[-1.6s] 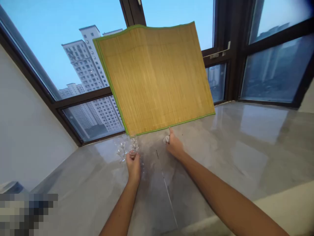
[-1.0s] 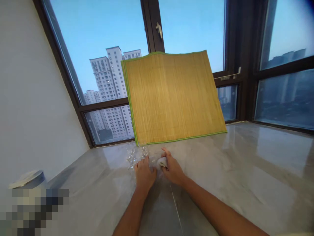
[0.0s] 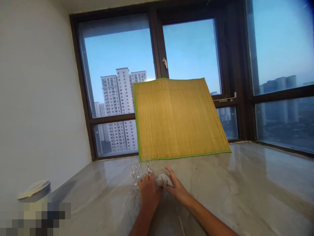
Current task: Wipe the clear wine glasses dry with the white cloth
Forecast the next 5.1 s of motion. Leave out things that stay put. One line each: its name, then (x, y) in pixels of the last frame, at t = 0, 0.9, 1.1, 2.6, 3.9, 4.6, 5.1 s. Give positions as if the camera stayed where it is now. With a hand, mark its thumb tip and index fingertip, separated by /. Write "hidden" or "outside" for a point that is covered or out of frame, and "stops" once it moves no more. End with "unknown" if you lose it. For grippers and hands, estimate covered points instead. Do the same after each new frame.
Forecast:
white cloth: (164, 180) (167, 184) (167, 182) (174, 170) (182, 174) (185, 173) (187, 171)
clear wine glass: (159, 180) (164, 184) (163, 182) (172, 169) (187, 168) (189, 164) (187, 161)
left hand: (157, 184)/(154, 175) (166, 190)/(164, 181) (169, 190)/(164, 181) (153, 176)/(148, 172) (148, 175)/(143, 173) (148, 175)/(148, 173) (148, 175)/(148, 174)
right hand: (164, 187)/(164, 166) (164, 178)/(166, 163) (167, 175)/(167, 162) (174, 168)/(178, 158) (185, 168)/(191, 164) (188, 169)/(195, 165) (190, 169)/(196, 164)

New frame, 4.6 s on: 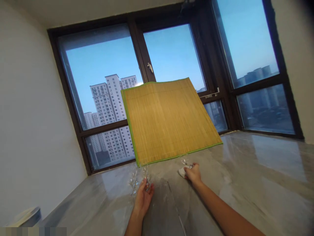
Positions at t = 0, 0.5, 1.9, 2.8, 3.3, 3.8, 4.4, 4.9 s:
white cloth: (183, 172) (184, 170) (167, 174) (164, 182) (164, 183) (167, 182) (165, 173) (163, 182)
clear wine glass: (147, 182) (147, 184) (157, 185) (159, 183) (160, 185) (161, 184) (161, 179) (156, 184)
left hand: (147, 181)/(146, 179) (146, 180)/(146, 179) (158, 189)/(155, 178) (158, 189)/(154, 178) (161, 191)/(158, 180) (161, 188)/(159, 181) (156, 182)/(157, 182) (149, 179)/(159, 180)
right hand: (185, 167)/(192, 163) (187, 167)/(192, 161) (170, 175)/(169, 162) (163, 192)/(162, 167) (165, 193)/(161, 167) (167, 182)/(163, 167) (168, 173)/(167, 164) (164, 187)/(162, 173)

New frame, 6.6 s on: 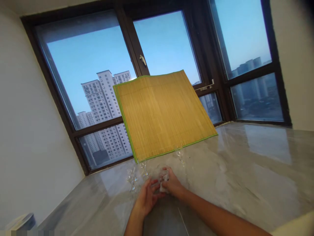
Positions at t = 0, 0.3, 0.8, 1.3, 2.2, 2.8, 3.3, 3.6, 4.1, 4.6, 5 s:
white cloth: (173, 172) (176, 169) (185, 162) (185, 160) (191, 161) (164, 176) (169, 168) (167, 174) (162, 174) (161, 176) (161, 178)
clear wine glass: (161, 179) (178, 164) (185, 159) (185, 158) (187, 159) stops
clear wine glass: (132, 180) (132, 181) (130, 179) (132, 180) (136, 181) (155, 180) (159, 179) (158, 176) stops
left hand: (152, 177)/(157, 180) (131, 185)/(130, 187) (133, 184)/(126, 185) (133, 182)/(130, 180) (134, 179)/(134, 178) (156, 182)/(153, 172) (159, 185)/(158, 173) (156, 181)/(153, 170) (152, 179)/(149, 169) (152, 179)/(149, 170) (156, 182)/(154, 172)

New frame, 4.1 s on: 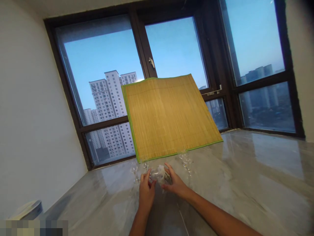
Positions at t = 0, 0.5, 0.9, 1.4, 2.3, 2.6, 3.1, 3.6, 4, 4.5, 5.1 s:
white cloth: (164, 174) (164, 177) (164, 179) (164, 183) (165, 179) (165, 179) (167, 172) (164, 179) (164, 181) (164, 186) (151, 196)
clear wine glass: (158, 175) (158, 176) (159, 177) (161, 180) (161, 178) (160, 177) (157, 175) (158, 178) (159, 178) (158, 183) (157, 183)
left hand: (155, 179)/(152, 169) (154, 179)/(152, 170) (158, 182)/(156, 172) (161, 184)/(159, 175) (160, 182)/(157, 174) (160, 181)/(157, 174) (152, 176)/(151, 174) (148, 175)/(150, 173) (151, 175)/(150, 173) (144, 181)/(143, 179) (138, 183)/(137, 179)
right hand: (162, 187)/(163, 163) (162, 191)/(163, 162) (163, 192)/(163, 163) (165, 191)/(162, 166) (164, 183)/(164, 165) (164, 181)/(164, 164) (167, 175)/(168, 160) (164, 183)/(163, 167) (166, 186)/(162, 169) (168, 191)/(160, 177) (159, 208)/(146, 190)

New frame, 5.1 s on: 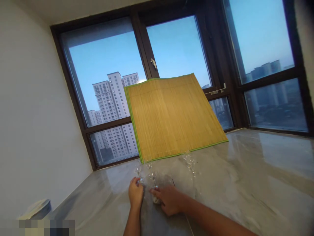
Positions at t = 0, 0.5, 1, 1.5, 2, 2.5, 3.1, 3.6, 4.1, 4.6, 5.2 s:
white cloth: (156, 197) (157, 191) (161, 186) (169, 177) (173, 173) (174, 172) (172, 174) (165, 175) (164, 172) (171, 169) (168, 173)
clear wine glass: (161, 184) (163, 181) (166, 169) (173, 164) (177, 161) stops
clear wine glass: (138, 170) (138, 170) (140, 172) (143, 174) (145, 177) (147, 177) (150, 178) (154, 177) (156, 176) (161, 177) (160, 176)
left hand: (142, 184)/(141, 179) (142, 179)/(136, 173) (144, 178)/(140, 173) (145, 179)/(142, 175) (148, 179)/(144, 177) (149, 178)/(145, 177) (153, 178)/(148, 177) (155, 180)/(151, 174) (160, 182)/(157, 173) (162, 182)/(159, 173) (159, 181)/(156, 170)
right hand: (164, 208)/(150, 190) (162, 202)/(152, 183) (166, 194)/(159, 177) (175, 184)/(169, 172) (179, 181)/(173, 168) (178, 179)/(176, 166) (178, 179)/(171, 164) (167, 181)/(163, 164) (166, 176)/(163, 165) (173, 171)/(172, 160) (171, 178)/(171, 161)

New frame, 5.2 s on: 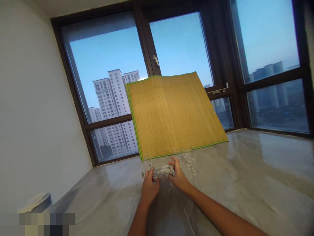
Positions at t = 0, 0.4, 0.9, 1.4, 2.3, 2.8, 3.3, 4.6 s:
white cloth: (167, 170) (167, 171) (164, 174) (165, 177) (165, 176) (165, 181) (165, 177) (164, 173)
clear wine glass: (160, 173) (161, 174) (157, 175) (159, 177) (159, 177) (159, 180) (160, 178) (159, 176)
left hand: (158, 179)/(155, 168) (162, 180)/(159, 171) (157, 177)/(153, 171) (158, 179)/(156, 174) (159, 176)/(157, 176) (158, 175)/(160, 178) (158, 172)/(160, 181) (154, 172)/(158, 176)
right hand: (170, 176)/(170, 158) (172, 172)/(171, 161) (167, 183)/(163, 164) (170, 183)/(162, 164) (167, 180)/(162, 164) (166, 183)/(161, 169) (164, 184)/(161, 166) (163, 176)/(162, 162)

